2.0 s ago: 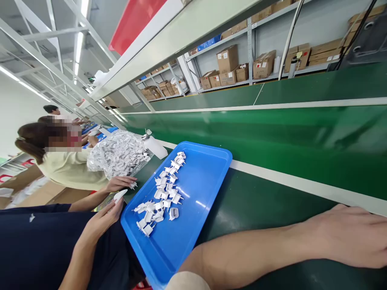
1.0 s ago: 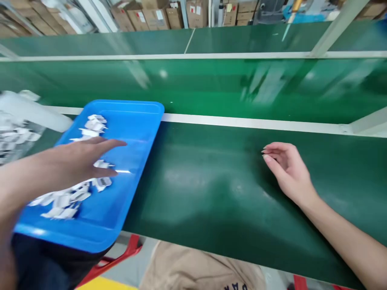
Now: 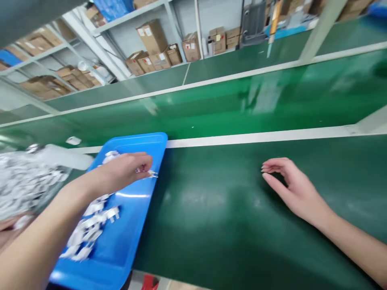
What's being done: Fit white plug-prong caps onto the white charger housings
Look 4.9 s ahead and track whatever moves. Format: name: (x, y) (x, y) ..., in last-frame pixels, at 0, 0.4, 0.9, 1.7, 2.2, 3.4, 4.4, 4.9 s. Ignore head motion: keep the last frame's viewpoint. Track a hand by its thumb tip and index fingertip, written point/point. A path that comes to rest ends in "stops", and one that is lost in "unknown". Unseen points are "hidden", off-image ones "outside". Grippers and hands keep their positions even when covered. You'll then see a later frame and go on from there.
white plug-prong cap: (151, 173) (287, 155) (280, 150) (281, 150) (280, 152) (280, 151) (280, 145) (280, 149)
white plug-prong cap: hidden (270, 161) (251, 158) (251, 157) (251, 158) stops
left hand: (156, 174)/(147, 174) (293, 158)/(282, 154) (282, 150)/(273, 147) (280, 148)/(275, 148) (279, 150)/(275, 149) (274, 150)/(278, 145) (279, 147)/(279, 145) (275, 155)/(283, 147)
right hand: (265, 175)/(265, 166) (281, 158)/(276, 154) (283, 150)/(278, 145) (292, 154)/(291, 138) (292, 151)/(290, 151) (296, 149)/(290, 154) stops

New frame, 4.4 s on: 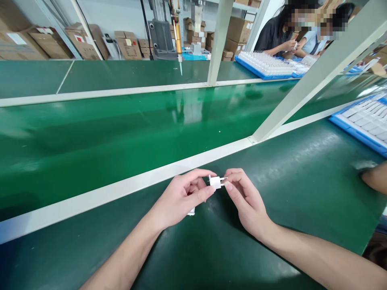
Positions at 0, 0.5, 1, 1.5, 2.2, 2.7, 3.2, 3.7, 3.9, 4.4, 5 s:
white plug-prong cap: (216, 182) (217, 186) (216, 183) (220, 188) (224, 195) (220, 194) (235, 173) (231, 171) (220, 183) (222, 185) (221, 186)
white charger housing: hidden hidden hidden hidden outside (90, 188) (250, 227) (220, 188) (210, 188) (208, 192) (211, 192)
left hand: (215, 188)/(215, 179) (214, 196)/(218, 181) (215, 194)/(217, 177) (220, 198)/(217, 184) (85, 175)/(74, 165) (101, 170)/(92, 177) (223, 184)/(207, 194) (220, 194)/(211, 180) (218, 196)/(209, 189) (223, 198)/(210, 189) (225, 198)/(212, 190)
right hand: (229, 185)/(225, 187) (228, 183)/(226, 187) (229, 182)/(226, 187) (223, 193)/(222, 188) (231, 198)/(221, 194) (226, 195)/(216, 194) (239, 173)/(233, 173) (232, 174)/(231, 170) (222, 185)/(221, 184) (225, 188)/(224, 185) (226, 188)/(223, 185)

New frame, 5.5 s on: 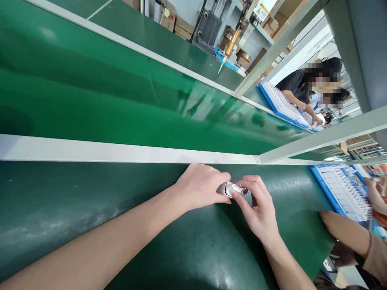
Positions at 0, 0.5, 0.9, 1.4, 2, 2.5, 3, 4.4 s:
white plug-prong cap: (233, 189) (231, 189) (229, 187) (229, 190) (231, 189) (249, 182) (233, 189) (228, 188)
right hand: (235, 192)/(235, 189) (232, 190)/(234, 193) (234, 189)/(235, 194) (233, 188)/(230, 188) (231, 190)/(235, 189) (250, 188)/(247, 178) (233, 189)/(233, 188) (228, 190)/(231, 192)

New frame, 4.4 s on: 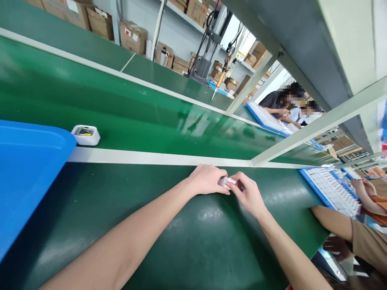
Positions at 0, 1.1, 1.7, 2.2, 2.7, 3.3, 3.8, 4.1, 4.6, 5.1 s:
white plug-prong cap: (228, 181) (228, 179) (230, 182) (245, 173) (256, 172) (257, 172) (259, 168) (255, 172) (242, 173) (238, 174)
white charger housing: (223, 183) (226, 184) (225, 184) (227, 185) (240, 194) (231, 199) stops
white charger housing: (86, 135) (86, 135) (86, 135) (86, 135) (86, 135) (86, 135) (225, 170) (227, 178) (230, 178) (232, 177)
left hand: (230, 193)/(224, 183) (230, 193)/(223, 185) (229, 193)/(221, 185) (227, 192)/(220, 185) (239, 202)/(233, 194) (230, 182)/(220, 165) (231, 175)/(224, 167) (231, 188)/(225, 179) stops
right hand: (228, 182)/(231, 184) (226, 185)/(228, 174) (232, 186)/(232, 183) (246, 175)/(246, 176) (255, 172)/(254, 176) (253, 171)/(250, 175) (253, 171)/(250, 173) (245, 177)/(245, 176) (237, 177)/(236, 177) (236, 178)/(235, 178)

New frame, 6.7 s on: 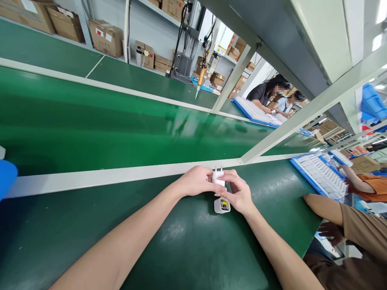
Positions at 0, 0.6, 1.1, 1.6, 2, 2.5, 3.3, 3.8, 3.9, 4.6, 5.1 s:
white plug-prong cap: (219, 173) (219, 174) (280, 170) (289, 173) (297, 177) (297, 177) hidden hidden hidden hidden hidden
white plug-prong cap: hidden hidden hidden hidden hidden (239, 172) (222, 175) stops
white charger housing: (219, 181) (220, 182) (274, 172) (283, 176) (291, 179) (291, 179) hidden hidden hidden hidden hidden
white charger housing: (2, 152) (2, 152) (2, 152) (112, 153) (227, 178) (224, 178) (220, 178) (216, 177) stops
left hand: (224, 191)/(215, 188) (224, 192)/(214, 188) (183, 151)/(175, 145) (124, 157)/(116, 157) (223, 183)/(207, 177) (243, 167)/(232, 160) (224, 190)/(214, 181) stops
right hand: (215, 193)/(218, 180) (214, 195)/(216, 181) (262, 172)/(269, 166) unknown

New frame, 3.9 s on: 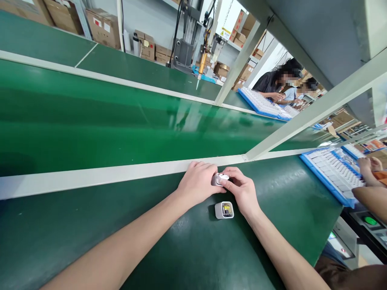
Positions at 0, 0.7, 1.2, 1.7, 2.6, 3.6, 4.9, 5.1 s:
white plug-prong cap: (223, 177) (224, 179) (224, 177) (225, 179) (233, 173) (224, 178) (236, 170) (237, 169)
right hand: (220, 180)/(222, 178) (221, 182)/(224, 179) (222, 181)/(224, 179) (222, 180)/(224, 179) (231, 176)/(230, 170) (224, 178)/(224, 178) (237, 169)/(238, 171) (237, 168)/(239, 170)

